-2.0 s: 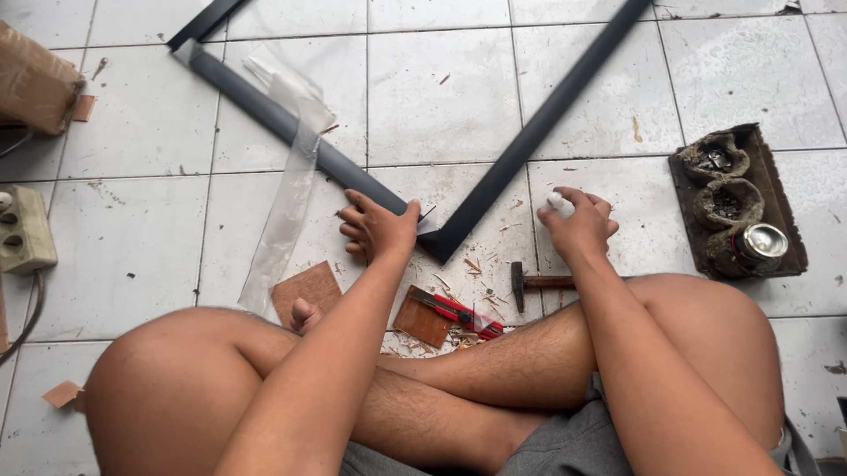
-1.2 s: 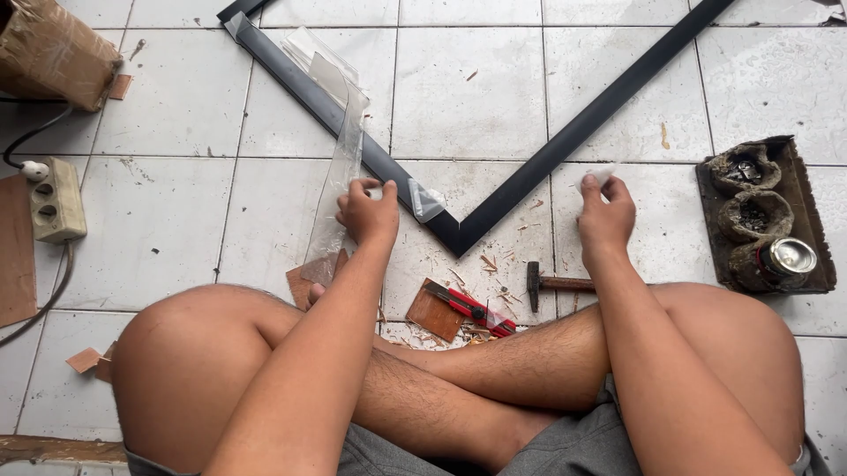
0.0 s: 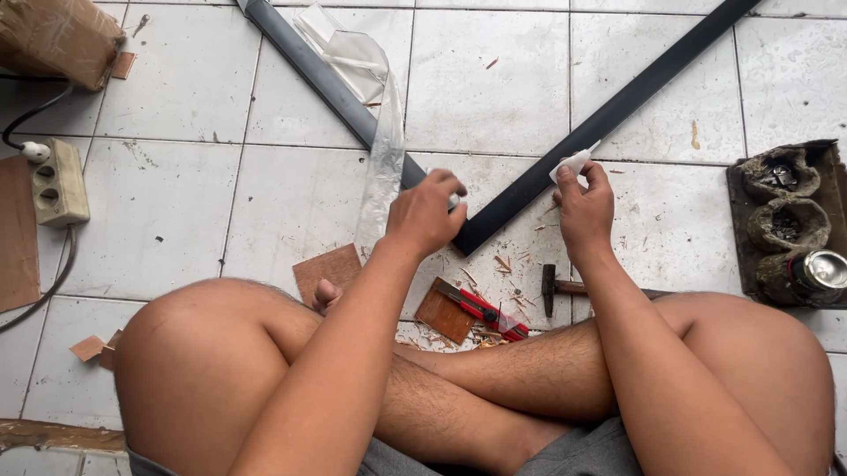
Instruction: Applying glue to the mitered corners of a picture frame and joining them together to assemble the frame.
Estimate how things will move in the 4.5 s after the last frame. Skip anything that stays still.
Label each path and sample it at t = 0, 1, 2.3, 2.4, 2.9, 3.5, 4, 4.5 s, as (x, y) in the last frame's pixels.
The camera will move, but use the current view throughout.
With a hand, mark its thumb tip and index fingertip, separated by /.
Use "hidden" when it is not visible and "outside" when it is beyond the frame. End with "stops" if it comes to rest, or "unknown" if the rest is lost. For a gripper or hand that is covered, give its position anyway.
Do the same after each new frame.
small white glue bottle: (573, 163) (570, 164) (476, 195) (475, 197) (471, 201) (553, 177) (630, 154) (657, 205)
left hand: (461, 205)/(462, 198) (487, 238)/(462, 216) (491, 241)/(457, 211) (490, 240)/(457, 210) (489, 238)/(457, 210) (489, 240)/(457, 211) (485, 238)/(456, 200) (486, 244)/(462, 198)
right hand: (564, 169)/(570, 162) (561, 169)/(567, 165) (482, 184)/(475, 187) (481, 189)/(472, 191) (476, 192)/(470, 196) (489, 180)/(481, 177) (618, 165)/(632, 152) (648, 210)/(663, 210)

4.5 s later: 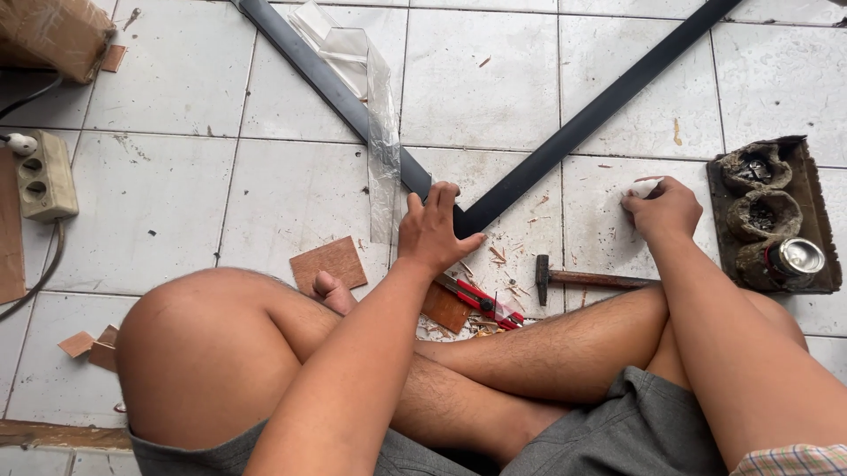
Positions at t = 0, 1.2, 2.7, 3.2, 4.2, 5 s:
black picture frame: (596, 114) (590, 115) (609, 103) (603, 111) (655, 74) (524, 103)
left hand: (477, 237)/(454, 191) (446, 242)/(452, 207) (499, 206)/(511, 212) (452, 193)/(466, 226) (494, 195)/(506, 154) (350, 145)/(377, 119)
right hand: (630, 204)/(644, 204) (497, 181)/(493, 182) (513, 176)/(494, 164) (570, 149)/(545, 152) (583, 157)/(563, 155) (537, 162)/(536, 127)

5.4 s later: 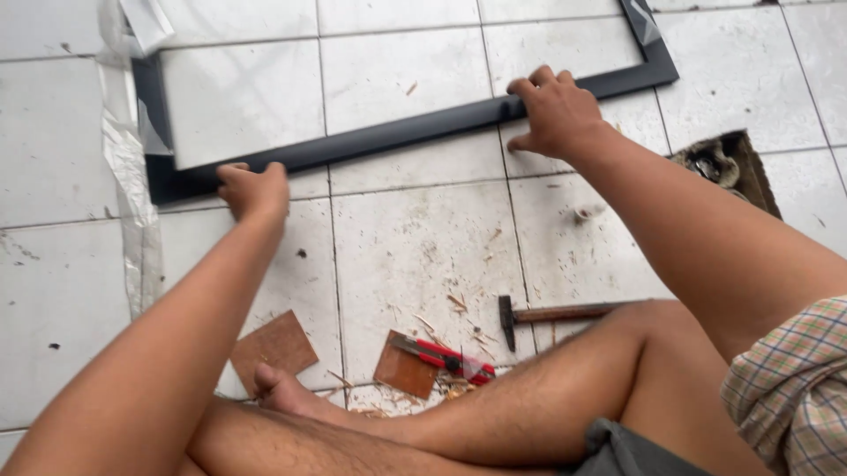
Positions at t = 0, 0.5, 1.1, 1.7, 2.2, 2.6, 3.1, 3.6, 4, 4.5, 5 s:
black picture frame: (417, 130) (419, 119) (342, 43) (310, 45) (219, 59) (142, 62) (134, 105) (128, 97) (80, 46) (98, 38) (98, 26)
left hand: (268, 172)/(242, 170) (280, 125)/(242, 119) (392, 88)/(366, 75) (404, 111)/(370, 114) (308, 155)/(263, 151) (202, 184)/(172, 174) (389, 253)/(404, 212) (359, 244)/(375, 209) (270, 204)/(283, 170) (263, 226)/(277, 195) (329, 237)/(334, 199)
right hand: (514, 148)/(513, 88) (523, 121)/(528, 99) (426, 94)/(428, 67) (446, 155)/(455, 135) (417, 137)/(415, 124) (534, 108)/(544, 85) (559, 128)/(569, 95) (547, 141)/(557, 107) (467, 141)/(474, 108) (463, 201)/(462, 172) (476, 222)/(481, 199)

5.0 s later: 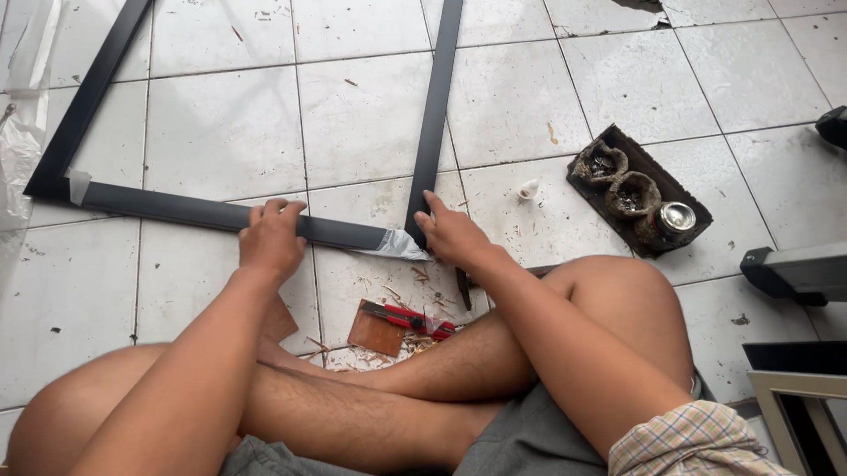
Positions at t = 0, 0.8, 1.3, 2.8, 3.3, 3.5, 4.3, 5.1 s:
black picture frame: (103, 66) (102, 85) (102, 85) (87, 104) (88, 106) (87, 110) (69, 122) (77, 124)
left hand: (298, 240)/(301, 207) (403, 272)/(390, 248) (329, 225)/(327, 227) (398, 266)/(391, 237) stops
right hand: (420, 215)/(426, 198) (435, 237)/(452, 256) (436, 234)/(446, 250) (406, 211)/(398, 201) (403, 212)/(394, 196) (403, 212)/(394, 196) (419, 273)/(418, 193) (422, 234)/(426, 263)

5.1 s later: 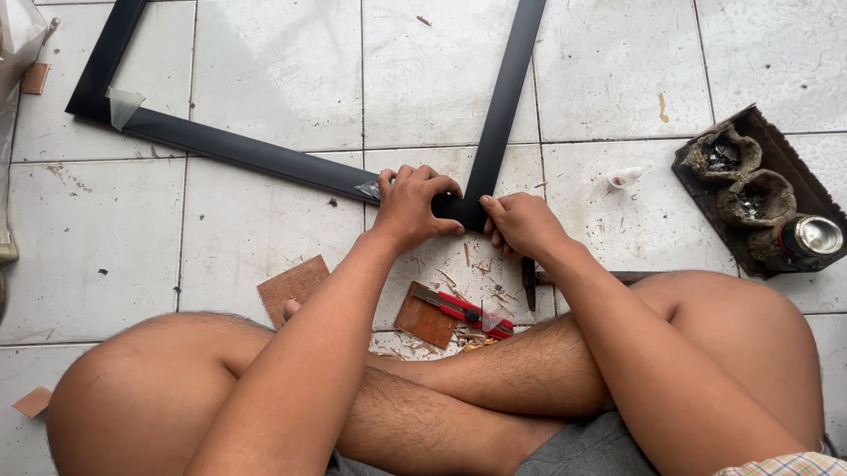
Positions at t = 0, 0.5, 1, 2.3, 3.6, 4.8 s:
black picture frame: (116, 33) (117, 37) (120, 45) (103, 42) (79, 110) (77, 101)
small white glue bottle: (623, 178) (623, 178) (623, 178) hidden (495, 257) (497, 254)
left hand: (459, 232)/(455, 196) (458, 230)/(456, 196) (461, 231)/(471, 183) (460, 230)/(487, 209) stops
right hand: (490, 202)/(489, 234) (483, 204)/(484, 237) (482, 203)/(482, 236) (553, 160)/(557, 202) (499, 272)/(509, 261) (497, 269)/(513, 262)

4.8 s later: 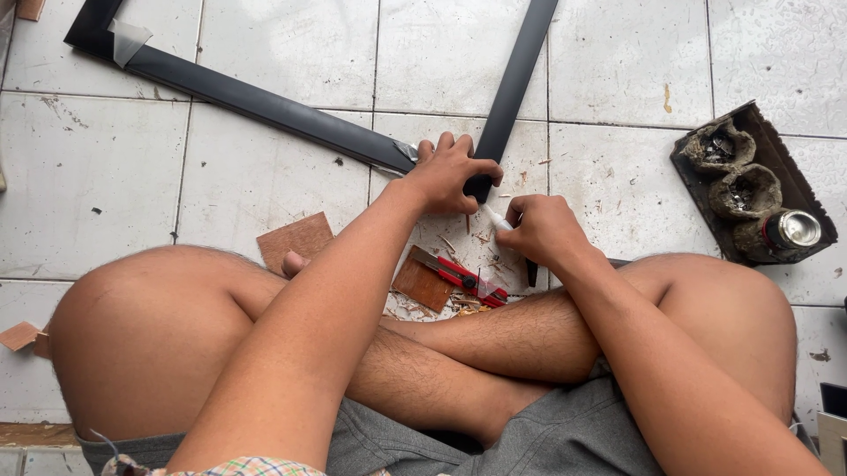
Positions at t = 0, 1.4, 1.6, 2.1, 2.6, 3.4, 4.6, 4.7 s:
black picture frame: (97, 13) (93, 12) (100, 6) outside outside outside outside outside
small white glue bottle: (499, 221) (514, 218) (552, 174) (578, 157) (588, 152) (585, 165) stops
left hand: (467, 198)/(493, 183) (464, 198)/(489, 184) (466, 198)/(489, 183) (471, 198)/(490, 183) (479, 200)/(488, 182) (496, 169)/(490, 174) (472, 126)/(466, 144) (500, 171)/(460, 204)
right hand: (496, 236)/(512, 232) (509, 230)/(523, 230) (545, 186)/(556, 178) (569, 163)/(580, 159) (580, 157)/(589, 154) (572, 175)/(586, 167) (570, 169)/(580, 160) (570, 167)/(581, 160)

